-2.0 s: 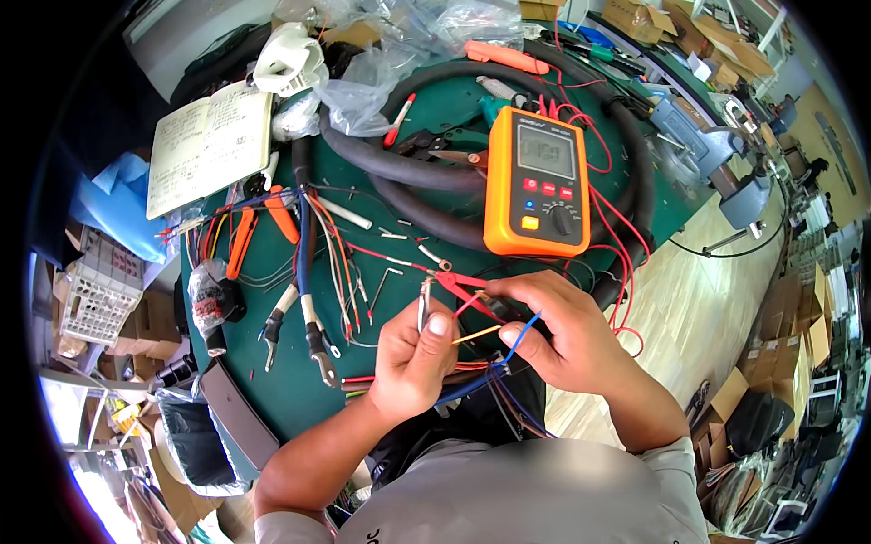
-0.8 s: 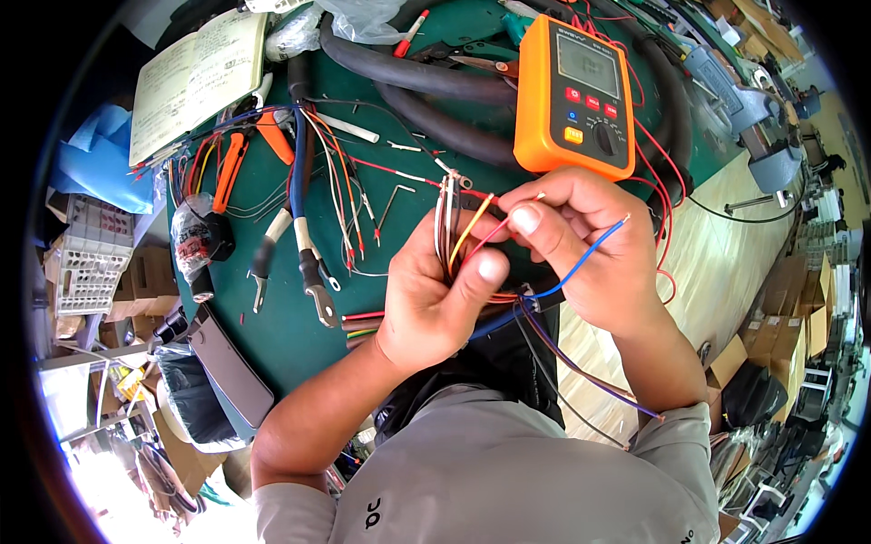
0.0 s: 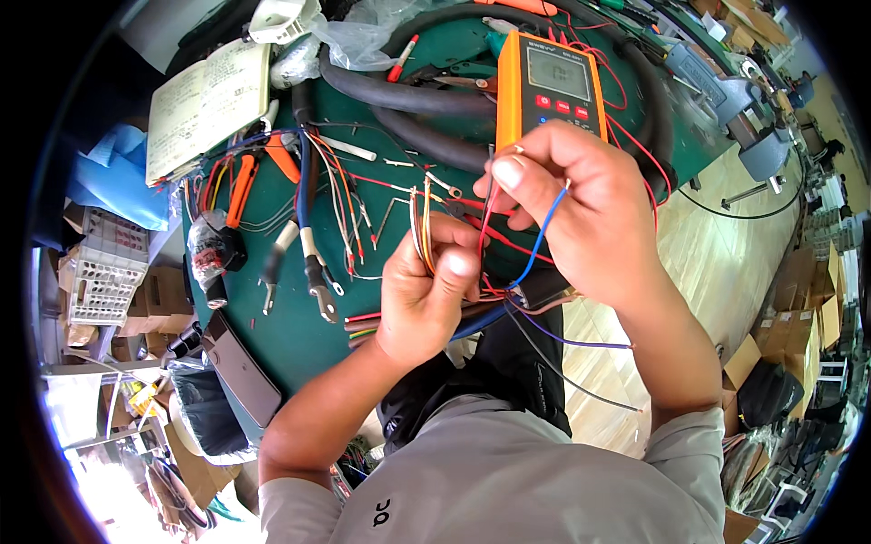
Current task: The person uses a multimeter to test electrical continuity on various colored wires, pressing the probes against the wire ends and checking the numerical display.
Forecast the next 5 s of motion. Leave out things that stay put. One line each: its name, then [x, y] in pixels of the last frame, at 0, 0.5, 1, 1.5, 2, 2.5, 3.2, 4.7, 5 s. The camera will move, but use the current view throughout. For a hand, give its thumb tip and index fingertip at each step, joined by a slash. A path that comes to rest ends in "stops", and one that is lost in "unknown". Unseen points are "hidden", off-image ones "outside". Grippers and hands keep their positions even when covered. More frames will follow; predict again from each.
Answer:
bundle of colored wires: [442, 261] [457, 264] [440, 268] [417, 253] [416, 251] [440, 247] [436, 251] [434, 245] [446, 242]
left hand: [466, 249]/[474, 247] [486, 265]/[476, 259] [465, 255]/[477, 261] [424, 233]/[450, 279] [426, 225]/[453, 275] [454, 239]/[468, 285] [456, 246]/[465, 287] [450, 236]/[462, 285] [466, 239]/[474, 287]
right hand: [503, 160]/[505, 178] [538, 138]/[535, 160] [513, 198]/[511, 197] [664, 292]/[622, 353] [543, 358]/[540, 329] [563, 349]/[527, 357] [501, 361]/[511, 293] [617, 373]/[604, 371] [589, 210]/[560, 177]

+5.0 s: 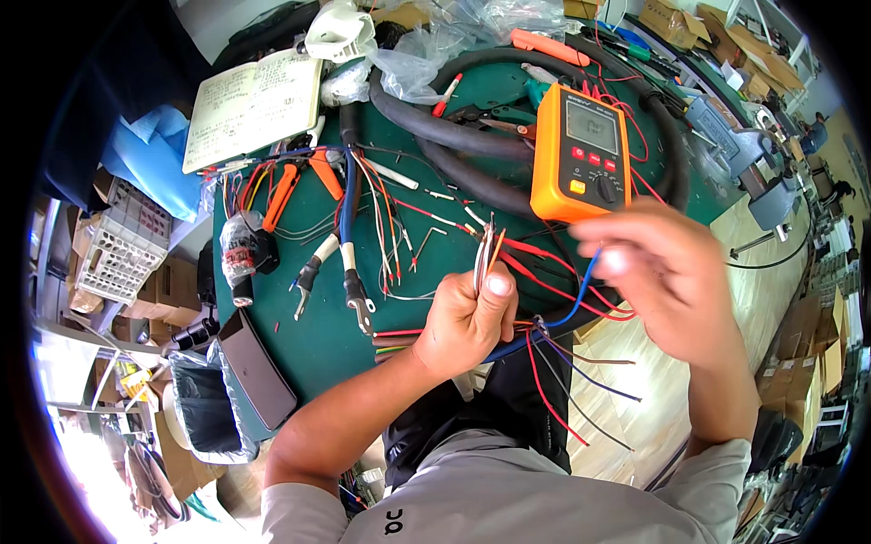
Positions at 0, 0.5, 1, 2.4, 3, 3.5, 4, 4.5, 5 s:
bundle of colored wires: [485, 272] [476, 272] [466, 276] [455, 287] [509, 353] [509, 347] [507, 336] stops
black alligator test clip: [488, 250] [488, 250] [488, 250] [488, 250] [488, 250] [478, 262] [459, 275] stops
red alligator test clip: [521, 254] [521, 254] [521, 254] [521, 254] [521, 254] [499, 246] [503, 250] [500, 236] [496, 203]
left hand: [505, 270]/[504, 315] [498, 279]/[513, 305] [502, 268]/[518, 291] [507, 279]/[516, 269] [531, 328]/[546, 310] [530, 325]/[544, 308] [533, 319]/[539, 298] stops
right hand: [615, 251]/[593, 222] [522, 329]/[542, 303] [506, 315]/[525, 308] [525, 294]/[527, 246] [532, 288]/[536, 240] [519, 282]/[524, 262] [526, 260]/[534, 257] [535, 255]/[536, 232] [529, 218]/[533, 207]

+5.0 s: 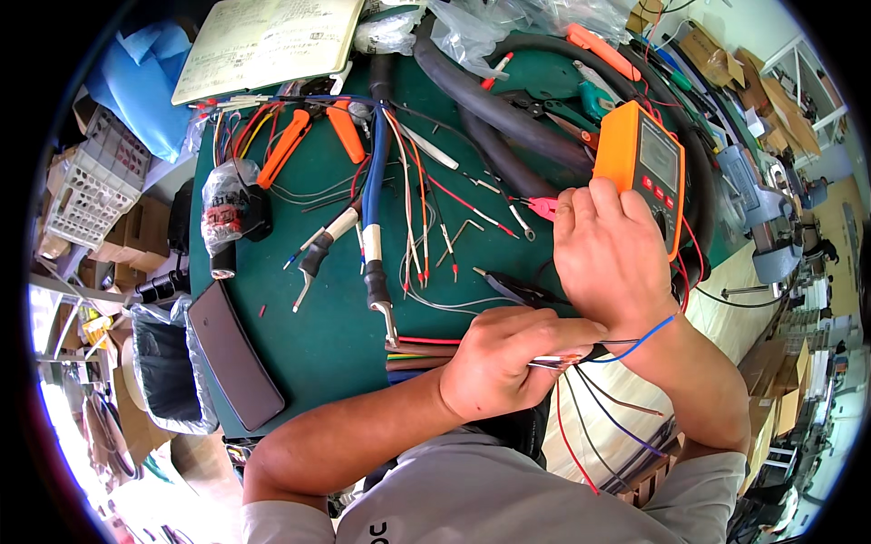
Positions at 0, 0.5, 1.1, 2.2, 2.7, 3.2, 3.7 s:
bundle of colored wires: [548, 362] [548, 359] [535, 370] [489, 303] [495, 315] stops
black alligator test clip: [514, 288] [514, 288] [514, 288] [615, 303] [631, 310] [629, 316] [628, 321]
left hand: [581, 347]/[588, 331] [581, 344]/[589, 330] [570, 353]/[584, 336] [538, 292]/[544, 280] [545, 306]/[554, 279] [539, 304]/[551, 286] [541, 303]/[552, 288]
right hand: [580, 233]/[584, 222] [564, 222]/[569, 216] [568, 328]/[568, 314] [627, 340]/[632, 287] [640, 345]/[639, 297] [636, 349]/[635, 303] [637, 358]/[630, 308]

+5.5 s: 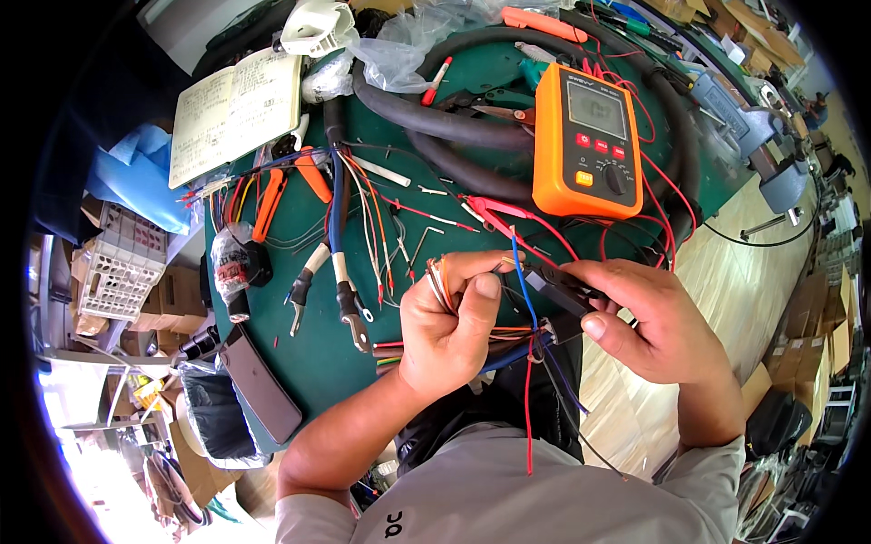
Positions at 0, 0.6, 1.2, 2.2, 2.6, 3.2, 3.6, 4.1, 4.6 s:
bundle of colored wires: [442, 292] [445, 298] [445, 299] [443, 293] [445, 296] [433, 286] [423, 289] stops
black alligator test clip: [558, 287] [562, 293] [562, 301] [552, 302] [554, 302] [550, 307] [525, 303] stops
left hand: [492, 279]/[508, 264] [506, 286]/[515, 270] [510, 287]/[517, 269] [506, 288]/[519, 269] [514, 294]/[521, 274] [490, 277]/[496, 286] [480, 275]/[486, 281] [476, 280]/[478, 287] [476, 280]/[478, 287]
right hand: [586, 321]/[569, 277] [590, 325]/[572, 286] [587, 330]/[566, 292] [577, 338]/[564, 290] [577, 340]/[568, 284] [592, 279]/[604, 225] [589, 219]/[584, 187] [584, 225]/[572, 196] [589, 224]/[576, 195]

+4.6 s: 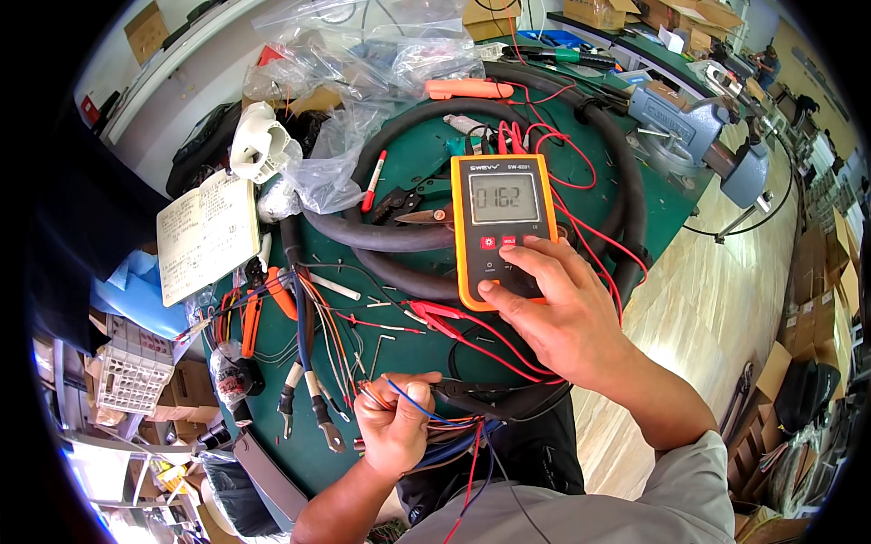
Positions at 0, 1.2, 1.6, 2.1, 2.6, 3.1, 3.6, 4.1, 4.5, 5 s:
bundle of colored wires: [377, 398] [379, 399] [382, 398] [383, 396] [397, 395] [392, 392] stops
left hand: [417, 385]/[426, 385] [422, 386]/[430, 384] [425, 386]/[432, 386] [431, 384]/[440, 387] [442, 385]/[453, 380] [438, 382]/[445, 383] [439, 378]/[445, 385] stops
right hand: [517, 311]/[496, 289] [556, 332]/[570, 311] [553, 386]/[564, 376] [501, 409]/[497, 375] [480, 417]/[485, 367] [477, 413]/[484, 367] stops

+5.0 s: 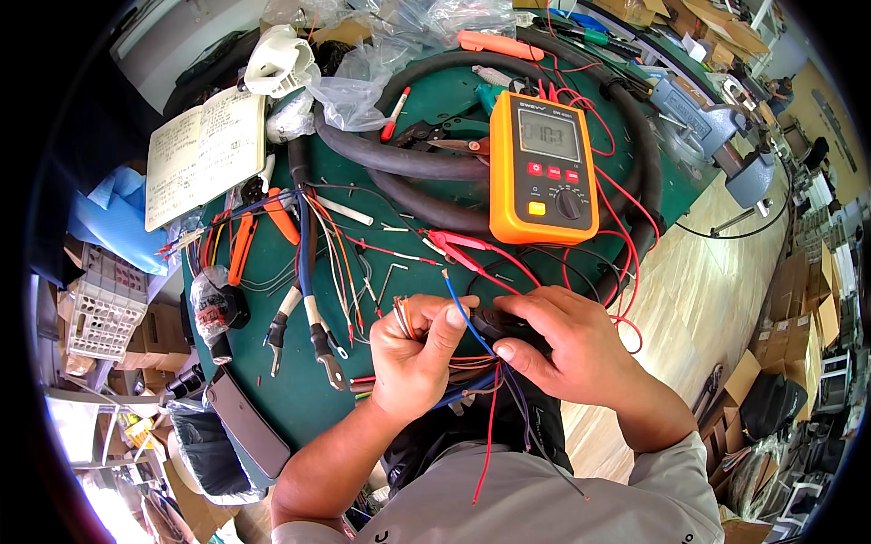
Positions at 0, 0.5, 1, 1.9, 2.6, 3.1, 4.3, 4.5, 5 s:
left hand: [458, 313]/[460, 322] [454, 308]/[464, 310] [456, 312]/[461, 320] [455, 317]/[468, 305] [452, 308]/[452, 301] stops

